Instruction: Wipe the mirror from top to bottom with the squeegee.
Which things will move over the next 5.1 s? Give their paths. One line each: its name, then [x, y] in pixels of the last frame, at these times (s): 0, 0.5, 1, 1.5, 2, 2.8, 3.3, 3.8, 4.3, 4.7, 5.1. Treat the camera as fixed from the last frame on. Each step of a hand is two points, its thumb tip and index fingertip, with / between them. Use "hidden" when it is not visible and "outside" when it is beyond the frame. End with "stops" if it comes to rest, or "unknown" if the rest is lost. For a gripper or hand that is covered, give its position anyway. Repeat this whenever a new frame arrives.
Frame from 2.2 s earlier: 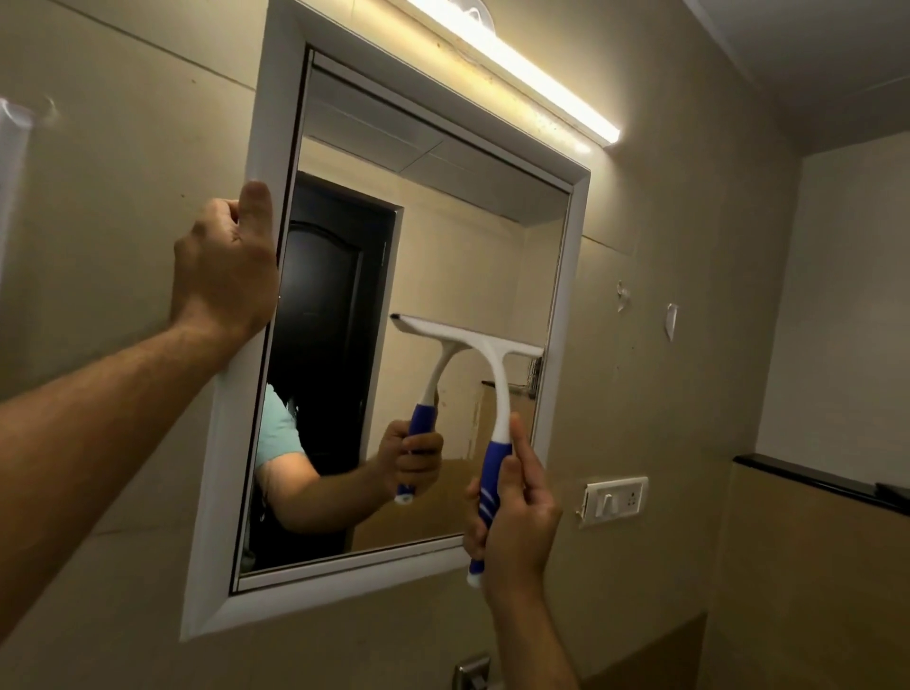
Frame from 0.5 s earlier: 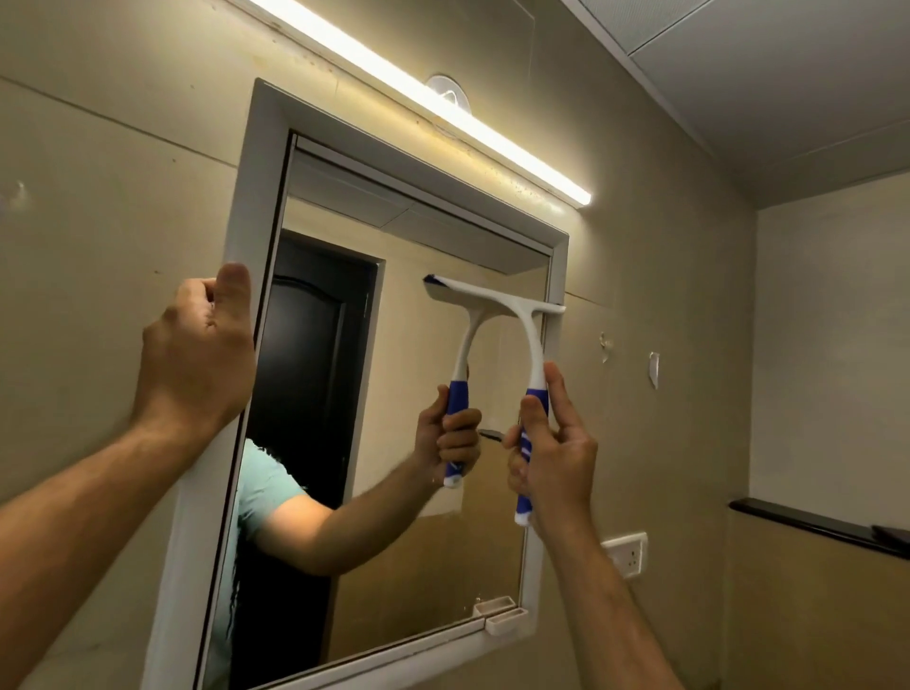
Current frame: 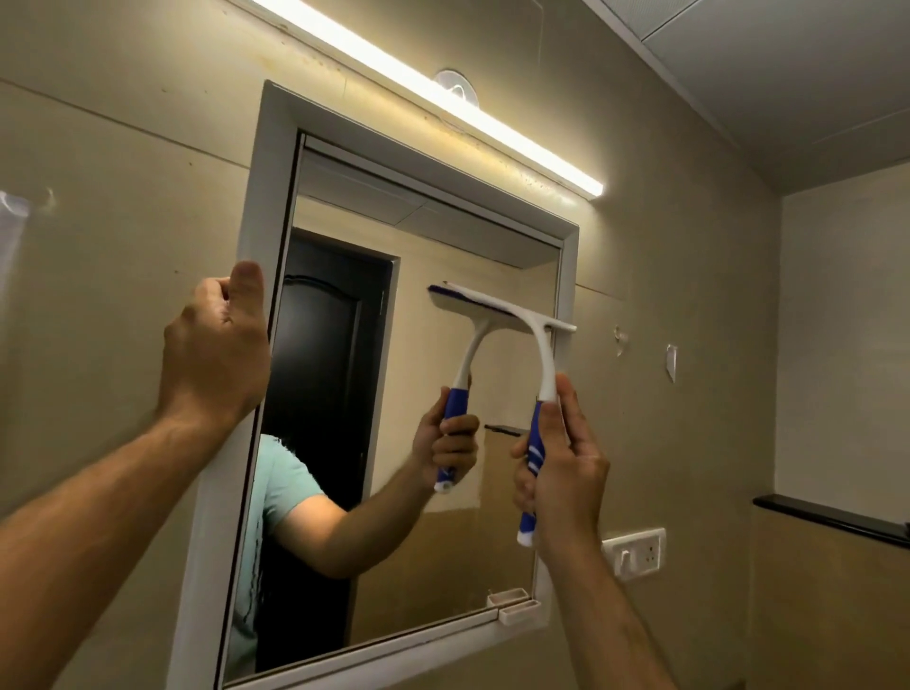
white squeegee with blue handle: [547, 384] [540, 417] [522, 451] [522, 450] [522, 448] [495, 598] [519, 500] [523, 510] [522, 564] [503, 585] [520, 533]
right hand: [547, 408]/[551, 375] [543, 440]/[545, 402] [517, 462]/[526, 434] [520, 479]/[524, 434] [527, 478]/[530, 431] [503, 637]/[503, 572] [516, 537]/[525, 492] [531, 556]/[531, 510] [531, 607]/[530, 562] [501, 624]/[512, 579] [519, 566]/[528, 529]

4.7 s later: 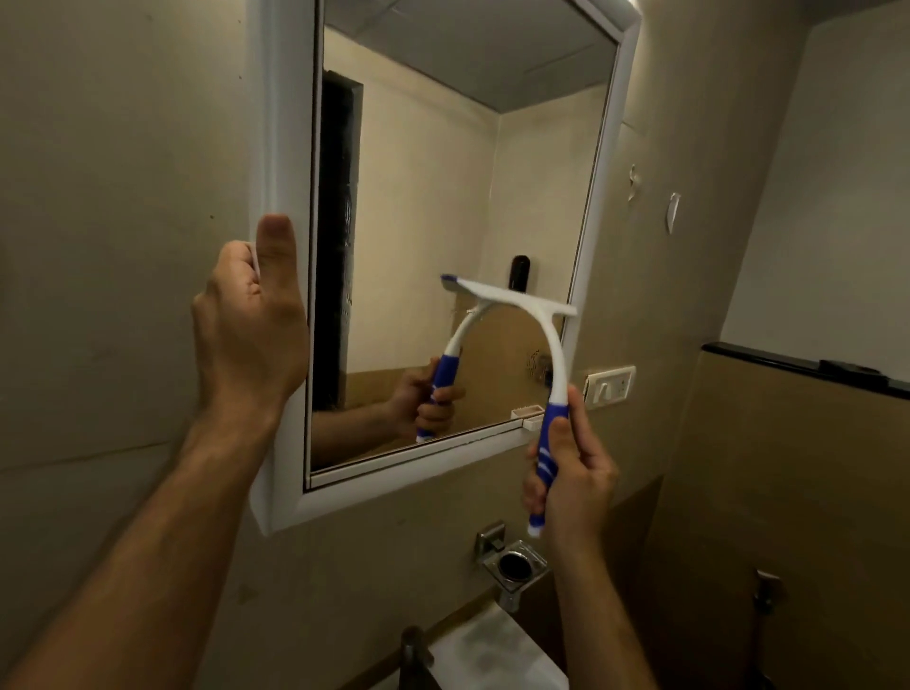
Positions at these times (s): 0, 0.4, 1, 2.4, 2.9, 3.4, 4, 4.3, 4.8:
white squeegee with blue handle: [559, 390] [575, 347] [575, 387] [522, 470] [523, 427] [478, 449] [480, 367] [465, 472] [467, 454]
left hand: [394, 349]/[414, 372] [265, 215]/[276, 284] [271, 219]/[278, 287] [270, 226]/[288, 278] [267, 230]/[292, 271] [241, 233]/[241, 221] [235, 237]/[240, 228] [233, 240]/[230, 230] [231, 240]/[226, 229]
right hand: [559, 418]/[565, 386] [573, 374]/[583, 343] [573, 419]/[585, 385] [518, 510]/[530, 461] [520, 452]/[531, 399] [473, 470]/[486, 413] [475, 390]/[490, 333] [457, 493]/[469, 437] [459, 477]/[471, 421]

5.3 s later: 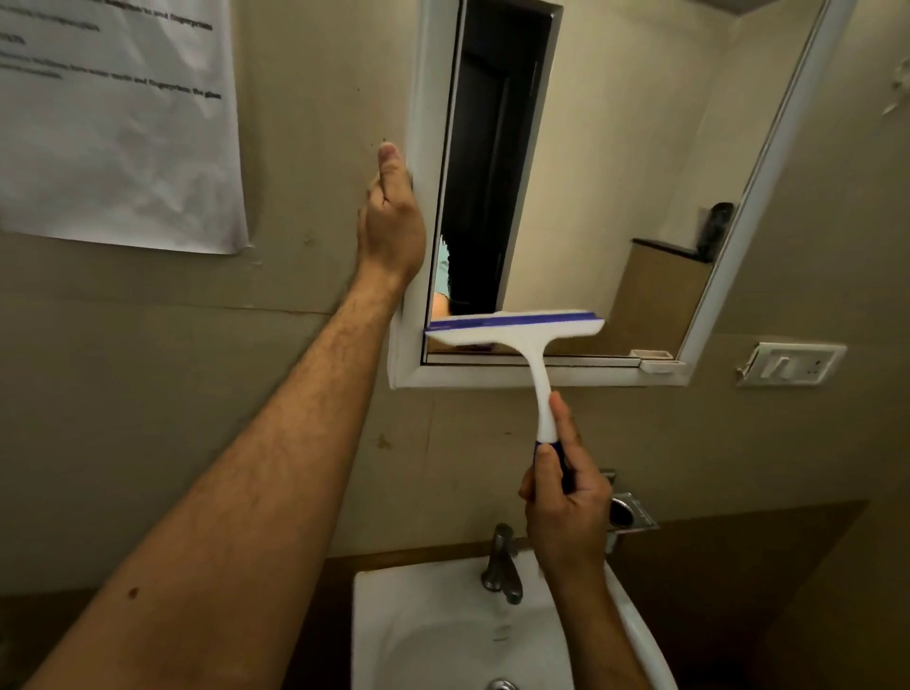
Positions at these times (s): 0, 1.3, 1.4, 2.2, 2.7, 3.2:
white squeegee with blue handle: [546, 424] [688, 347] [694, 323] [765, 154] [824, 14] outside
right hand: [545, 443]/[556, 390] [684, 362]/[702, 318] [695, 340]/[713, 298] unknown

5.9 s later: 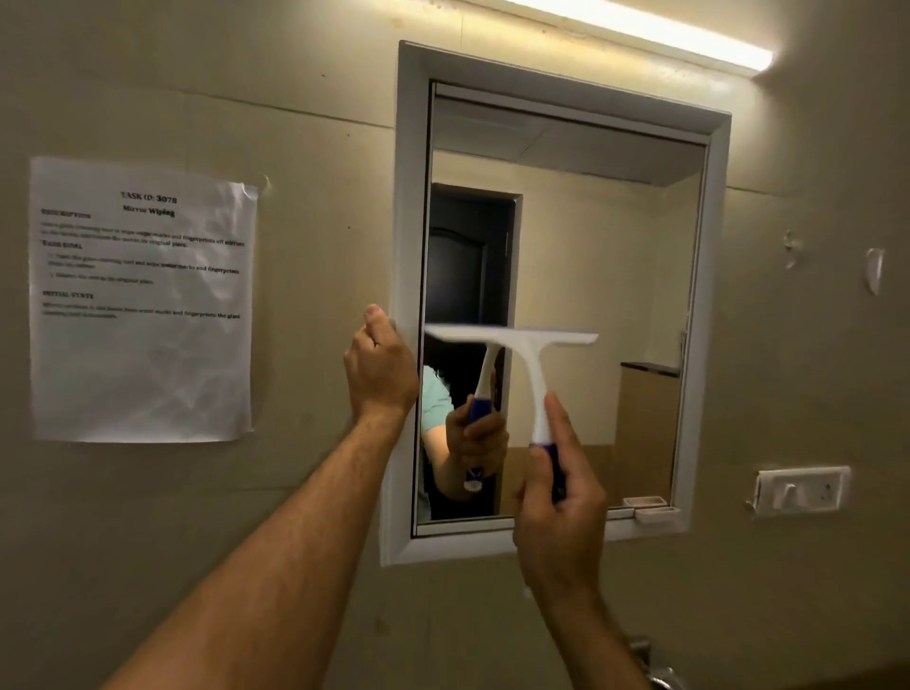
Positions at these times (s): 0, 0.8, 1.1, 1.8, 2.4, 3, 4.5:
white squeegee with blue handle: [542, 427] [533, 431] [530, 529] [535, 523] [537, 574] [541, 584] [527, 576]
left hand: [362, 312]/[387, 330] [368, 310]/[401, 346] [373, 320]/[396, 328] [373, 376]/[392, 401] [369, 380]/[402, 397] [369, 382]/[386, 377] [370, 382]/[400, 384]
right hand: [536, 446]/[553, 390] [527, 454]/[540, 399] [520, 559]/[533, 496] [528, 546]/[539, 492] [527, 598]/[542, 541] [531, 613]/[548, 552] [512, 607]/[530, 546]

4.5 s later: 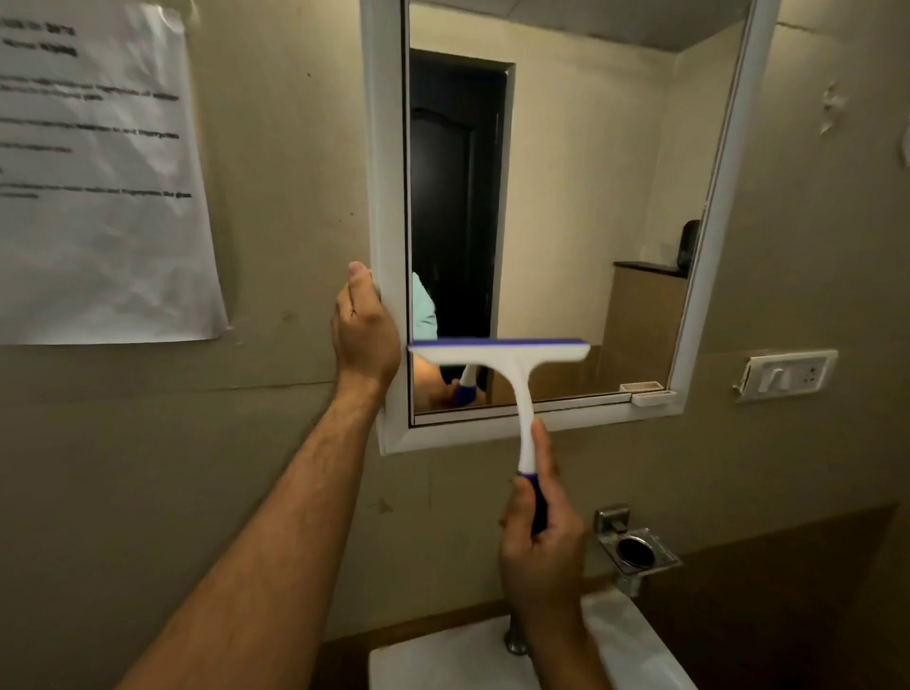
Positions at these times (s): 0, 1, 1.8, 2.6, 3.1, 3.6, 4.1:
white squeegee with blue handle: [528, 455] [575, 444] [716, 250] [707, 71] [568, 26] [559, 38] [555, 176]
left hand: [352, 266]/[388, 270] [348, 214]/[369, 231] [363, 32]/[368, 80] outside/[386, 61] outside/[374, 48] outside/[372, 28] [347, 26]/[375, 41]
right hand: [512, 483]/[532, 428] [566, 467]/[582, 413] [716, 266]/[732, 213] [712, 73]/[737, 11] [560, 51]/outside [551, 60]/outside [538, 209]/[568, 121]

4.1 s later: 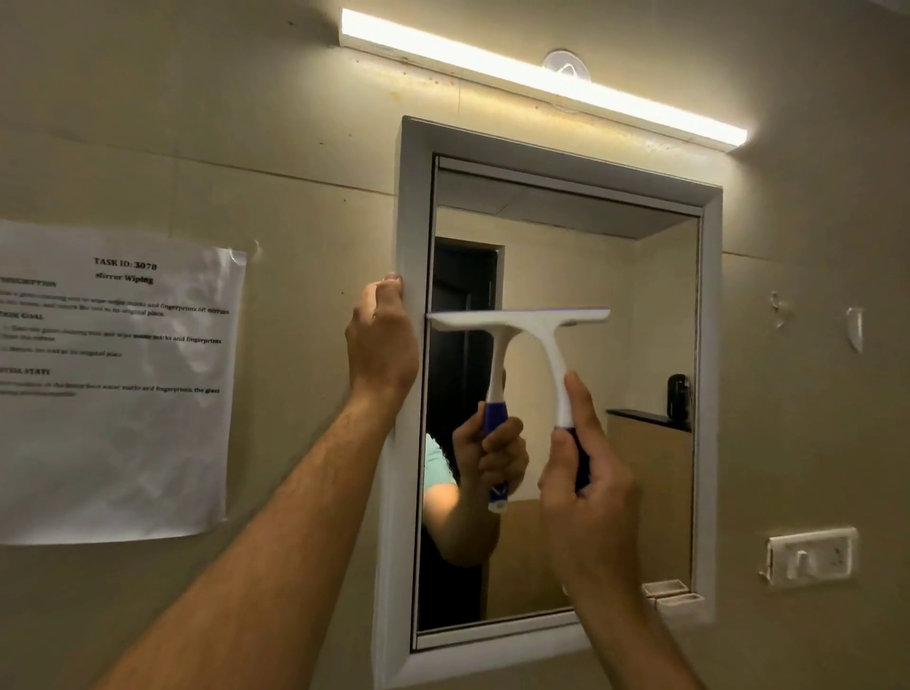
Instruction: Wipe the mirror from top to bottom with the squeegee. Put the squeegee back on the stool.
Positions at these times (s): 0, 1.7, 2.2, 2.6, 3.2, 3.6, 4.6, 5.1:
white squeegee with blue handle: [563, 410] [566, 534] [628, 414] [668, 339] [680, 569] outside outside outside
right hand: [548, 433]/[572, 370] [552, 556]/[566, 492] unknown

